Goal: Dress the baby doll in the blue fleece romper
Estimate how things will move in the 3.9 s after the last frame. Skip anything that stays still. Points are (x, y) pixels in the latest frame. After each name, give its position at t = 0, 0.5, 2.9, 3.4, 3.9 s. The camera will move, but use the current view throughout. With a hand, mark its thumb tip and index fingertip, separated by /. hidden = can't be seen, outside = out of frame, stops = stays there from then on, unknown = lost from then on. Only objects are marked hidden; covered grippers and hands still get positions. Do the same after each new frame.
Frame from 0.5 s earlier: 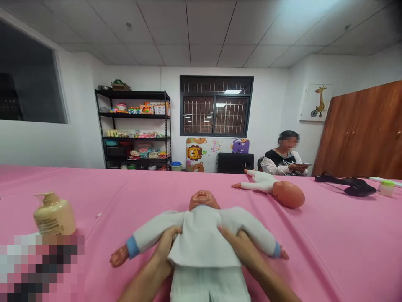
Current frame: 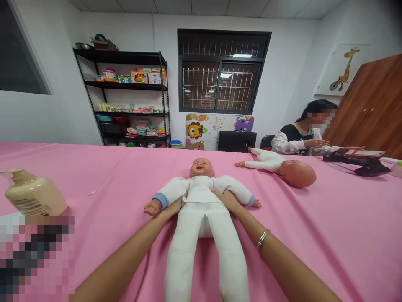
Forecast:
baby doll in white top with blue cuffs: (202, 201) (202, 193) stops
right hand: (211, 187)/(212, 188) (230, 187)/(235, 184) unknown

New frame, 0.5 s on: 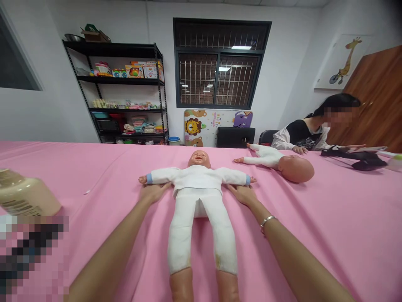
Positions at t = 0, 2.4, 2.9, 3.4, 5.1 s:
blue fleece romper: hidden hidden outside outside (196, 228)

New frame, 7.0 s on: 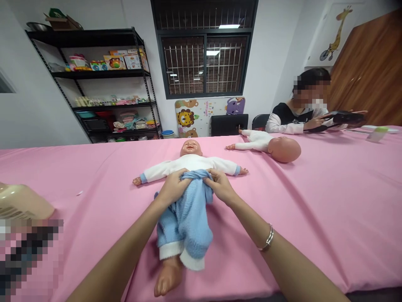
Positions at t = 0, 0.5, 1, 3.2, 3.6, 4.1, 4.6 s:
baby doll in white top with blue cuffs: (193, 176) (193, 176) (193, 176) (197, 183) (197, 182) (199, 195) (198, 194)
blue fleece romper: (188, 208) (194, 207) (197, 199) (201, 205) (199, 203) (204, 221) (203, 218)
left hand: (192, 177)/(193, 181) (198, 177)/(197, 173) (179, 179)/(175, 176) (175, 196)/(178, 189) (176, 176)/(176, 175) (171, 206)/(176, 199) (160, 177)/(154, 174)
right hand: (202, 178)/(201, 177) (209, 174)/(205, 174) (213, 179)/(212, 177) (215, 173)/(212, 174) (210, 172)/(211, 173) (214, 176)/(208, 173) (219, 173)/(221, 165)

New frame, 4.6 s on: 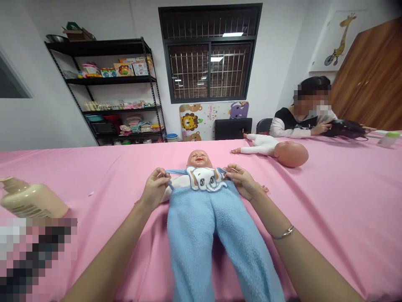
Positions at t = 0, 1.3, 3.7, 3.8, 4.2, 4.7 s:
blue fleece romper: (212, 220) (213, 221) (211, 218) (206, 232) (209, 223) (210, 223)
left hand: (170, 179)/(164, 175) (178, 184)/(173, 186) (190, 191)/(184, 180) (189, 189)/(184, 178) (177, 184)/(163, 167) (184, 191)/(184, 191)
right hand: (228, 176)/(229, 168) (223, 178)/(222, 178) unknown

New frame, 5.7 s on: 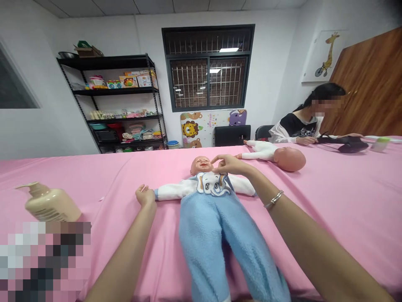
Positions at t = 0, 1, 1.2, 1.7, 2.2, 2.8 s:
right hand: (213, 173)/(211, 167) (240, 188)/(238, 176) (249, 194)/(248, 179) (247, 172)/(265, 160) (233, 184)/(225, 174) (233, 178)/(230, 179)

